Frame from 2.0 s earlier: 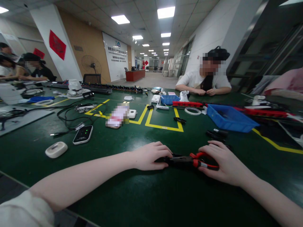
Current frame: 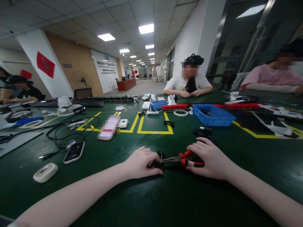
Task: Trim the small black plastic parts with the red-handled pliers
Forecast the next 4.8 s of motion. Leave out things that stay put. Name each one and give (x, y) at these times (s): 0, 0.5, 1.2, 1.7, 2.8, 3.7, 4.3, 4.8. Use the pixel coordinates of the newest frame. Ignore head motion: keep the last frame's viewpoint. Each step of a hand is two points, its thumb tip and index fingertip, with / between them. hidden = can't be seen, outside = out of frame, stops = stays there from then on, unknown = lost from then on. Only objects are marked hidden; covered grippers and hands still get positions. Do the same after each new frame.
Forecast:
small black plastic part: (158, 161) (156, 166) (155, 163) (154, 163) (152, 166) (153, 169) (154, 168) (155, 164)
left hand: (162, 174)/(157, 164) (161, 179)/(166, 158) (160, 170)/(164, 157) (160, 173)/(163, 154) (160, 181)/(161, 159) (156, 174)/(158, 170) (154, 172)/(161, 169) (155, 169)/(163, 164)

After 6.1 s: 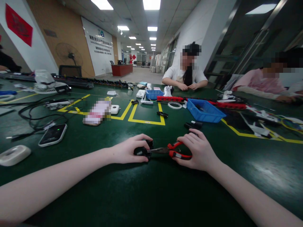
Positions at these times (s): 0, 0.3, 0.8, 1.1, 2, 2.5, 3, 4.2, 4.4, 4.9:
left hand: (147, 161)/(148, 154) (147, 160)/(146, 154) (146, 160)/(147, 154) (146, 160)/(147, 154) (147, 158)/(147, 152) (146, 160)/(146, 153) (146, 160)/(147, 150) (147, 162)/(155, 142) (147, 163)/(156, 143) (147, 164)/(155, 144)

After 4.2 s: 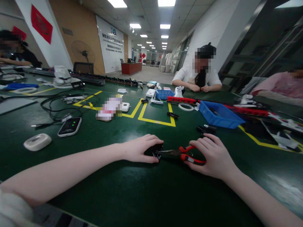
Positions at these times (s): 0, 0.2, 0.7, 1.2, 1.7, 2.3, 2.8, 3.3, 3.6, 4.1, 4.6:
left hand: (157, 162)/(166, 143) (157, 164)/(167, 145) (157, 164)/(167, 146) (157, 164)/(167, 146) (157, 164)/(166, 147) (157, 163)/(166, 147) stops
right hand: (186, 158)/(187, 145) (186, 158)/(187, 145) (184, 159)/(185, 147) (184, 160)/(183, 149) (184, 159)/(184, 147) (185, 157)/(187, 145) (183, 159)/(184, 148) (182, 160)/(182, 149) (182, 160)/(182, 149) (183, 159)/(183, 147) (183, 158)/(184, 144)

